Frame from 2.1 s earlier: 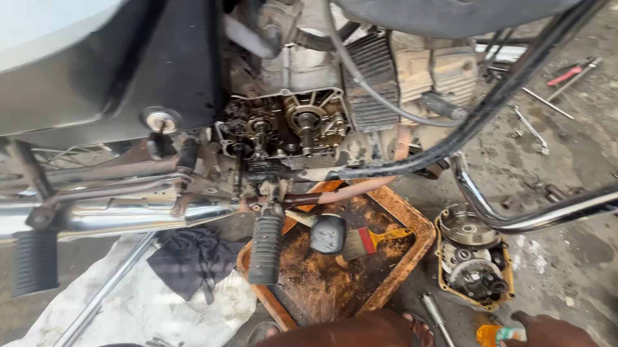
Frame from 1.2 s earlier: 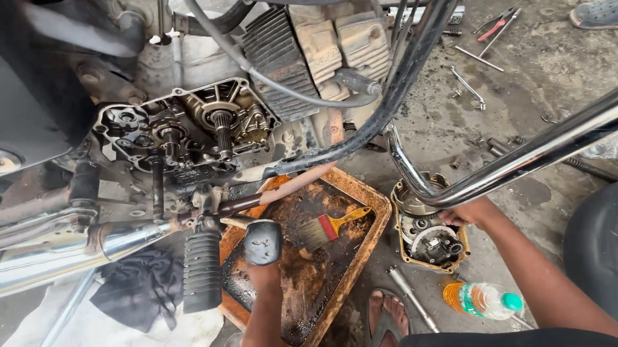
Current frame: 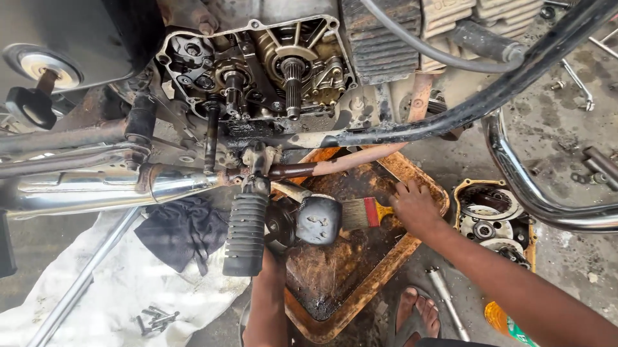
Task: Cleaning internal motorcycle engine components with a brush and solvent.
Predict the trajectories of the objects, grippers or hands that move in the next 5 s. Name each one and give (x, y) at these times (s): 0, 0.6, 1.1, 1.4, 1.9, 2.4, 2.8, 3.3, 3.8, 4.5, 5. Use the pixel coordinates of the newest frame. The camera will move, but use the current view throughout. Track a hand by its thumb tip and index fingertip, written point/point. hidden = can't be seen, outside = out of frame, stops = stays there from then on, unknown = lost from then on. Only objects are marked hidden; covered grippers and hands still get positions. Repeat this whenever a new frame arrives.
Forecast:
round metal clutch basket with gear: (278, 227) (280, 222) (301, 219) (308, 222) (316, 218) (301, 209) (337, 210) (363, 204) (363, 205) (353, 216) (293, 211)
paintbrush with yellow handle: (373, 212) (352, 217) (339, 237) (346, 231) (335, 243) (361, 206) (394, 225) (407, 233) (409, 238) (402, 231) (378, 207)
left hand: (256, 217)/(274, 212) (247, 225)/(252, 219) (264, 219)/(287, 208) (274, 214)/(301, 208) (273, 215)/(297, 210) (273, 215)/(287, 209) (296, 215)/(311, 206) (330, 204)/(350, 199) (330, 205)/(353, 200) (320, 216)/(339, 212) (300, 212)/(272, 196)
right hand: (402, 211)/(395, 200) (360, 230)/(356, 213) (358, 241)/(352, 224) (349, 248)/(341, 232) (351, 243)/(345, 234) (371, 231)/(369, 234) (330, 239)/(358, 188) (337, 237)/(371, 182) (342, 236)/(372, 183) (342, 244)/(369, 187) (392, 233)/(394, 212)

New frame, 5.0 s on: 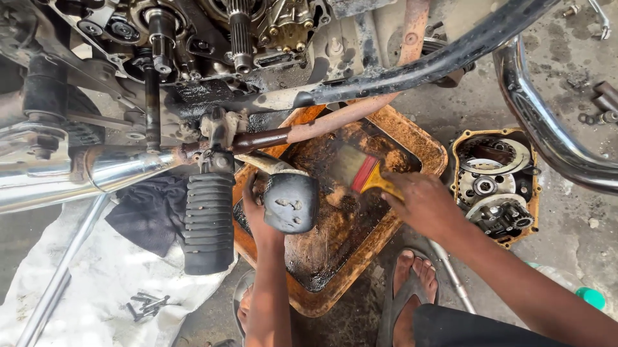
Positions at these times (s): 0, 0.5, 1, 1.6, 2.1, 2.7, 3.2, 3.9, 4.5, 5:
round metal clutch basket with gear: (270, 189) (252, 180) (272, 177) (300, 195) (301, 195) (301, 203) (287, 199) (302, 205) (318, 225) (314, 198)
paintbrush with yellow handle: (368, 175) (327, 185) (321, 181) (333, 181) (320, 210) (328, 178) (344, 188) (371, 165) (364, 195) (366, 209)
left hand: (283, 187)/(250, 172) (247, 172)/(243, 170) (239, 178)/(254, 167) (257, 192)/(281, 180) (258, 198)/(288, 187) (274, 195)/(291, 190) (262, 192)/(277, 185) (272, 196)/(284, 189) (317, 194)/(316, 191) (335, 209)/(315, 191)
right hand: (385, 202)/(386, 178) (342, 197)/(346, 180) (324, 188)/(325, 180) (337, 203)/(331, 188) (341, 191)/(326, 192) (338, 186)/(329, 183) (360, 189)/(348, 186) (387, 172)/(372, 165) (381, 188)/(370, 186) (378, 217)/(369, 209)

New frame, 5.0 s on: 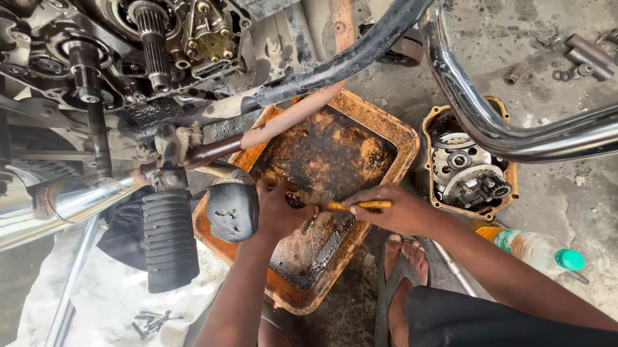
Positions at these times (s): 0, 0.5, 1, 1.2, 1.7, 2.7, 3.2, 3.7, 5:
round metal clutch basket with gear: (293, 200) (286, 223) (277, 215) (279, 218) (272, 215) (272, 205) (273, 208) (274, 203) (276, 213)
paintbrush with yellow handle: (343, 205) (318, 168) (301, 204) (305, 187) (311, 172) (330, 190) (327, 197) (327, 197) (340, 210)
left hand: (314, 209)/(294, 194) (273, 204)/(259, 202) (258, 214)/(258, 203) (248, 205)/(251, 193) (242, 206)/(249, 193) (258, 201)/(255, 192) (267, 184)/(263, 188) (266, 182)/(267, 182) (284, 202)/(262, 190)
right hand: (351, 213)/(344, 205) (324, 182)/(317, 169) (320, 184)/(320, 191) (318, 184)/(316, 185) (314, 182)/(307, 178) (350, 212)/(327, 198) (475, 196)/(472, 162) (478, 220)/(478, 189) (351, 207)/(350, 203)

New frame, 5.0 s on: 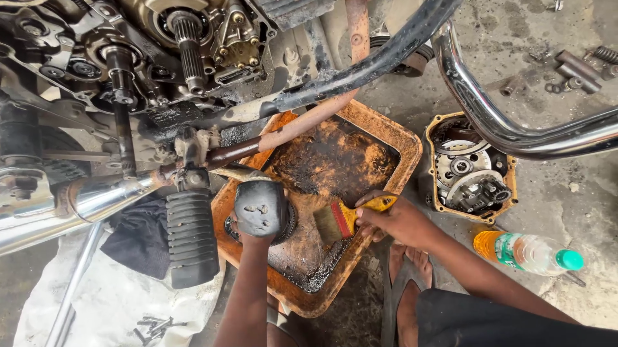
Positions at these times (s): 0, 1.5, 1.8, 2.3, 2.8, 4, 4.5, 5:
round metal clutch basket with gear: (283, 220) (293, 187) (294, 186) (291, 190) (296, 190) (296, 199) (285, 191) (296, 195)
paintbrush with yellow handle: (350, 216) (320, 189) (327, 174) (315, 201) (336, 175) (357, 201) stops
plastic solvent bottle with green label: (525, 252) (525, 252) (525, 252) (525, 252) (525, 252) (525, 252) (525, 252) (514, 243)
left hand: (291, 209)/(268, 197) (261, 178)/(282, 174) (258, 175)/(284, 169) (256, 176)/(287, 170) (262, 177)/(287, 172) (264, 191)/(285, 183) (288, 182)/(266, 173) (285, 194)/(258, 177)
right hand: (360, 214)/(359, 210) (360, 169)/(350, 179) (352, 177)/(343, 173) (355, 173)/(345, 183) (350, 195)/(341, 182) (401, 230)/(387, 203) outside (492, 229)/(495, 208)

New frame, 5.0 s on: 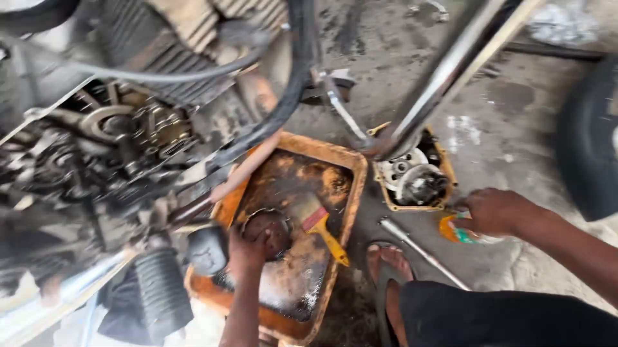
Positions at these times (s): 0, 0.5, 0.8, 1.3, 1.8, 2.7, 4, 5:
round metal clutch basket with gear: (267, 234) (266, 232) (268, 232) (272, 228) (276, 226) (285, 224) (274, 229) (254, 234)
plastic solvent bottle with green label: (464, 227) (508, 235) (446, 184) (351, 191) (359, 188) (421, 193) (412, 196) (381, 189)
left hand: (256, 236)/(228, 227) (259, 225)/(237, 228) (262, 225)/(236, 221) (262, 225)/(250, 210) (263, 229)/(256, 203) (276, 227)/(272, 201) (291, 227)/(262, 203) (258, 227)/(236, 212)
right hand: (441, 220)/(442, 200) (483, 229)/(483, 213) (459, 173)/(436, 187) (331, 218)/(335, 200) (343, 228)/(335, 214) (396, 229)/(391, 210) (398, 236)/(392, 215) (373, 216)/(351, 203)

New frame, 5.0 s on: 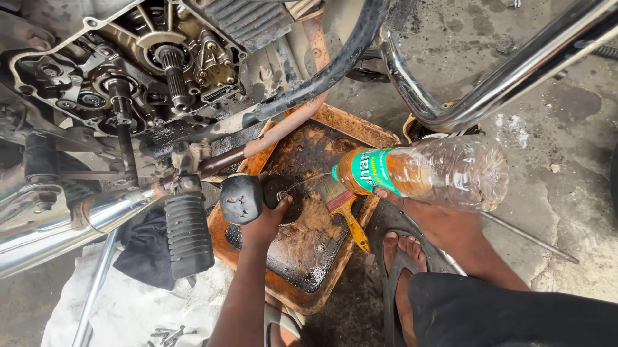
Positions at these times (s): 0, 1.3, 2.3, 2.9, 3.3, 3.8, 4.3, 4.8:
plastic solvent bottle with green label: (422, 173) (394, 175) (386, 169) (397, 167) (417, 157) (414, 161) (397, 170) (408, 164)
left hand: (285, 193)/(265, 175) (282, 198)/(265, 183) (271, 190)/(273, 176) (271, 183)/(269, 176) (290, 189)/(278, 173) (292, 182)/(292, 177) (285, 184)/(287, 178) (281, 187)/(276, 173)
right hand: (407, 200)/(387, 183) (364, 204)/(371, 177) (375, 195)/(351, 184) (372, 192)/(371, 176) (389, 176)/(396, 159) (383, 186)/(392, 163) (372, 198)/(380, 182) (382, 182)/(390, 160)

